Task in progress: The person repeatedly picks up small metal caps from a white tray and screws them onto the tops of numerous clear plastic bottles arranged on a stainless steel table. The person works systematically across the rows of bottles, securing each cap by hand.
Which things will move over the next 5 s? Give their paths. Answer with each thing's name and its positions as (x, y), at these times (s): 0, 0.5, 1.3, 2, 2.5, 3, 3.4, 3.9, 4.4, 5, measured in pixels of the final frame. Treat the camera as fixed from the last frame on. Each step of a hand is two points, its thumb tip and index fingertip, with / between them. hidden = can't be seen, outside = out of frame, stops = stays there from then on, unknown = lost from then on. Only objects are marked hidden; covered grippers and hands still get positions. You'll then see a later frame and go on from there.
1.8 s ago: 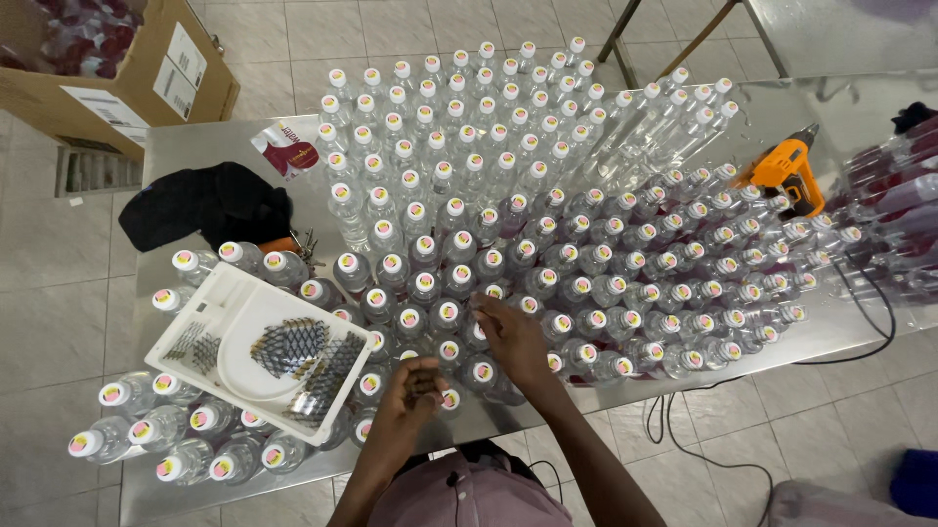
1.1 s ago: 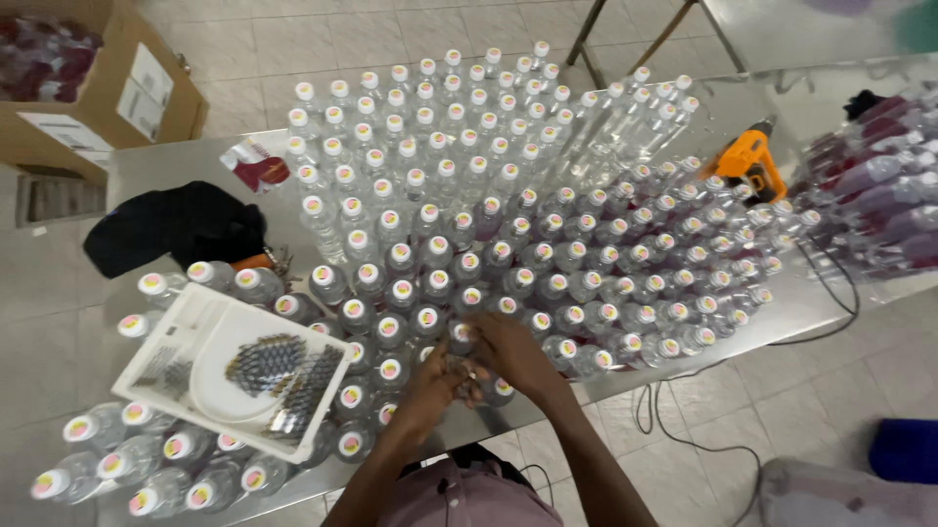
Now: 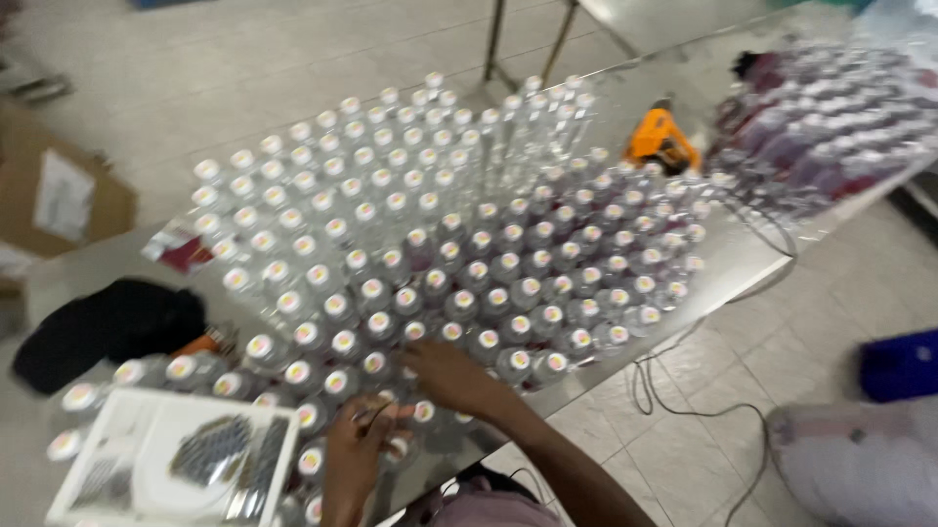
bunch of patterned cap seals: hidden hidden hidden hidden hidden (209, 451) (178, 477) (330, 526) (361, 485) (340, 441)
left hand: (390, 409)/(388, 406) (428, 470)/(412, 424) (402, 444)/(372, 403) (418, 450)/(387, 401) (220, 480)/(212, 450) (214, 467)/(198, 429) (204, 471)/(166, 433) outside/(348, 466) (364, 477)/(382, 447) (351, 437)/(335, 406)
right hand: (424, 381)/(392, 360) (415, 484)/(407, 451) (406, 408)/(403, 393) (418, 429)/(413, 394) (429, 436)/(409, 416) (436, 434)/(433, 405) (376, 458)/(372, 433) outside/(342, 513) (363, 469)/(358, 457) (359, 400)/(353, 384)

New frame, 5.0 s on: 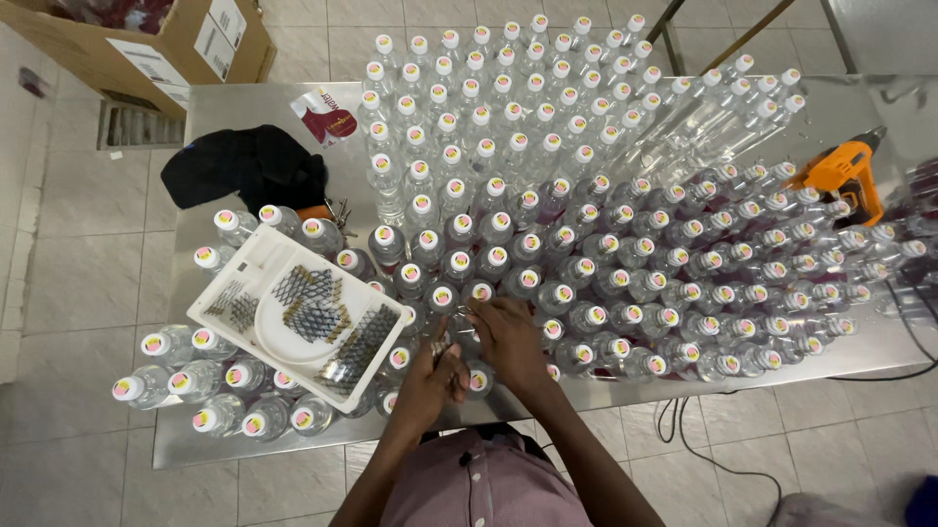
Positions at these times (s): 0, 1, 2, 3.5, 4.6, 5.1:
bunch of patterned cap seals: (441, 348) (464, 354) (442, 359) (452, 336) (453, 357) (465, 408)
left hand: (455, 350)/(443, 314) (477, 358)/(463, 327) (453, 360)/(458, 322) (460, 329)/(458, 302) (477, 356)/(470, 367) (483, 425)/(482, 420)
right hand: (470, 319)/(468, 302) (482, 323)/(478, 321) (488, 348)/(463, 323) (479, 280)/(473, 272) (468, 359)/(468, 341) (479, 411)/(482, 397)

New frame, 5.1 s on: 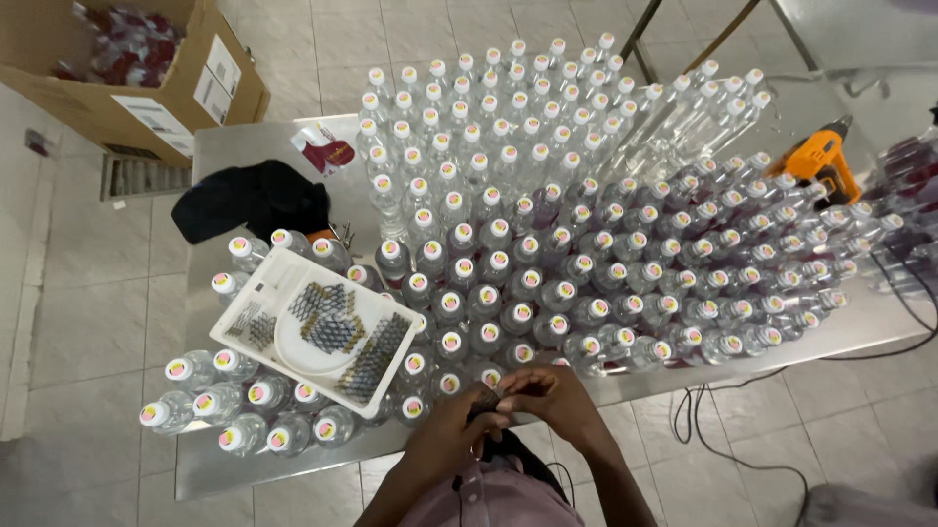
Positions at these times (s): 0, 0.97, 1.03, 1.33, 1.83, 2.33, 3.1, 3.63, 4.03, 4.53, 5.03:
bunch of patterned cap seals: (485, 401) (484, 409) (483, 409) (483, 412) (480, 408) (496, 394) (464, 339) (473, 327) (484, 321) (479, 329) (459, 344)
left hand: (504, 414)/(502, 411) (498, 414)/(479, 375) (500, 413)/(480, 371) (501, 417)/(473, 377) (490, 416)/(492, 381) (510, 404)/(518, 375) (469, 342)/(475, 315) (483, 329)/(482, 302) (502, 328)/(467, 285) (493, 329)/(472, 292) (473, 342)/(453, 306)
right hand: (498, 404)/(500, 390) (502, 390)/(491, 370) (499, 393)/(493, 371) (496, 393)/(490, 370) (512, 390)/(499, 373) (506, 391)/(505, 371) (503, 251)/(495, 243) (510, 264)/(513, 260) (501, 319)/(495, 304) (509, 294)/(503, 280) (502, 208)/(494, 201)

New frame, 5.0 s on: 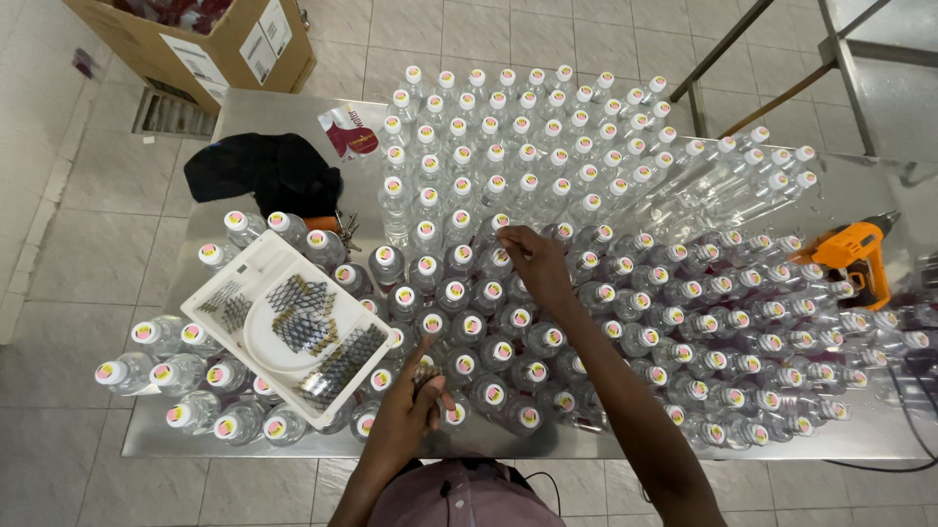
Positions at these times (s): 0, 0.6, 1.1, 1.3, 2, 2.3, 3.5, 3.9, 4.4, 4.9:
bunch of patterned cap seals: (425, 376) (431, 376) (424, 360) (433, 357) (394, 379) (390, 386) (419, 379) (401, 387) (397, 395) (402, 400)
left hand: (438, 378)/(429, 334) (443, 378)/(434, 331) (433, 372)/(430, 329) (439, 374)/(437, 330) (397, 371)/(421, 359) (394, 380)/(415, 371) (428, 378)/(447, 369) (411, 375)/(433, 375) (407, 383)/(428, 381) (406, 389)/(417, 354)
right hand: (504, 241)/(498, 232) (503, 262)/(506, 259) (466, 301)/(472, 293) (439, 365)/(433, 332) (457, 249)/(452, 240) (463, 246)/(455, 236) (428, 367)/(430, 343) (444, 320)/(445, 310) (459, 288)/(454, 278) (462, 300)/(455, 291)

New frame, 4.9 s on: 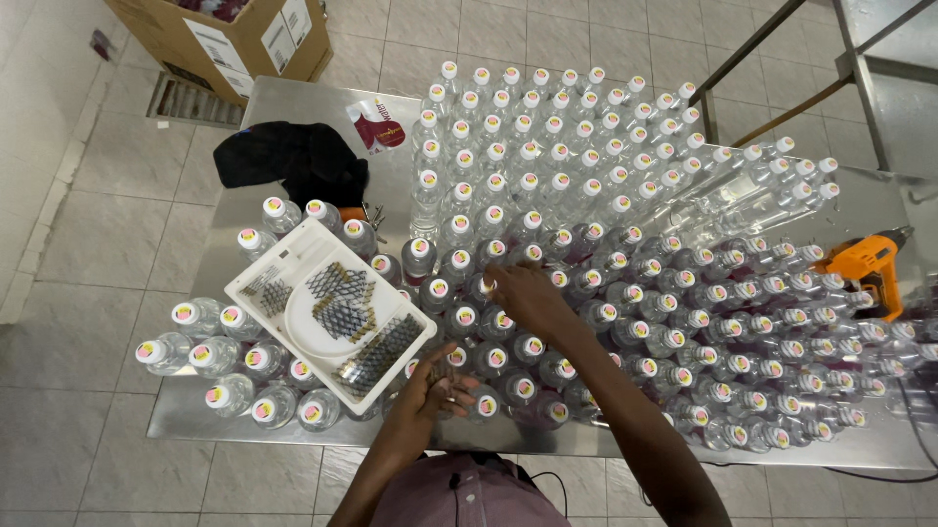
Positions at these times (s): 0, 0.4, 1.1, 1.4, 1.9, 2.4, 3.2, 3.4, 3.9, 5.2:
white plastic tray: (330, 316) (330, 316) (330, 316) (330, 316) (330, 316) (330, 316) (327, 321) (349, 320) (553, 345) (568, 343)
bunch of patterned cap seals: (440, 389) (446, 365) hidden hidden hidden hidden hidden hidden hidden hidden
patterned clear cap seal: hidden hidden hidden hidden hidden hidden hidden hidden (565, 327) (427, 403)
left hand: (445, 379)/(454, 345) (459, 377)/(449, 333) (451, 388)/(432, 334) (406, 384)/(389, 333) (378, 367)/(362, 318) (308, 334)/(283, 305) (279, 337)/(229, 300) (293, 336)/(241, 297) (514, 343)/(490, 294) (421, 417)/(425, 369)
right hand: (495, 294)/(489, 285) (465, 365)/(462, 348) (473, 326)/(476, 316) (467, 307)/(463, 290) (470, 325)/(468, 321) (467, 331)/(467, 313) (475, 327)/(459, 299) (477, 329)/(477, 302) (555, 365)/(550, 348) (429, 440)/(419, 450)

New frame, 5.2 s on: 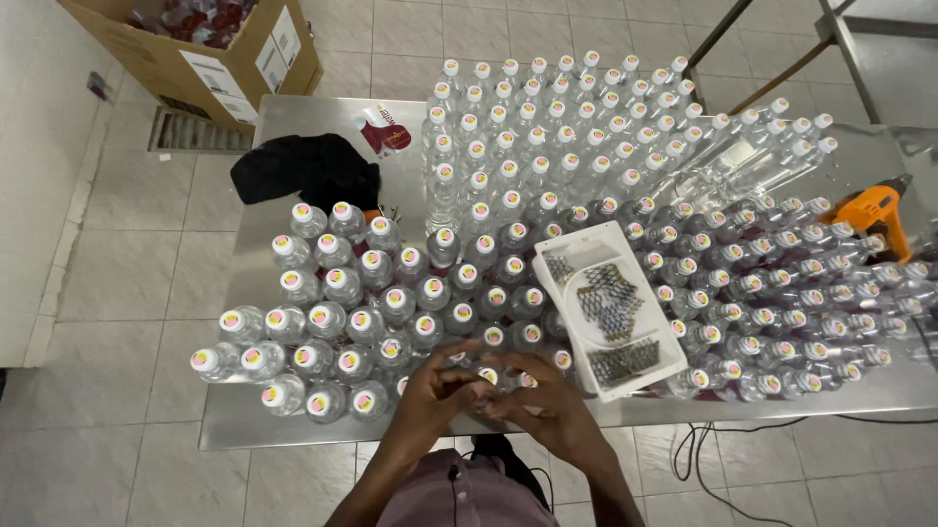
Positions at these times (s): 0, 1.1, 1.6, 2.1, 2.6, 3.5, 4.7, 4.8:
patterned clear cap seal: (487, 372) (480, 222) (486, 242) (488, 240) hidden hidden hidden hidden
patterned clear cap seal: hidden hidden hidden hidden (603, 282) (482, 320) (469, 250) (470, 248)
left hand: (483, 386)/(478, 344) (368, 351)/(373, 330) (378, 337)/(384, 317) (378, 340)/(384, 322) (402, 343)/(409, 327) (487, 317)/(496, 299) (402, 338)/(402, 325) (397, 338)/(401, 327)
right hand: (496, 404)/(488, 414) (487, 231)/(480, 217) (485, 243)/(487, 247) (492, 256)/(484, 228) (604, 284)/(603, 267) (513, 331)/(499, 315) (474, 258)/(476, 244) (476, 259)/(472, 247)

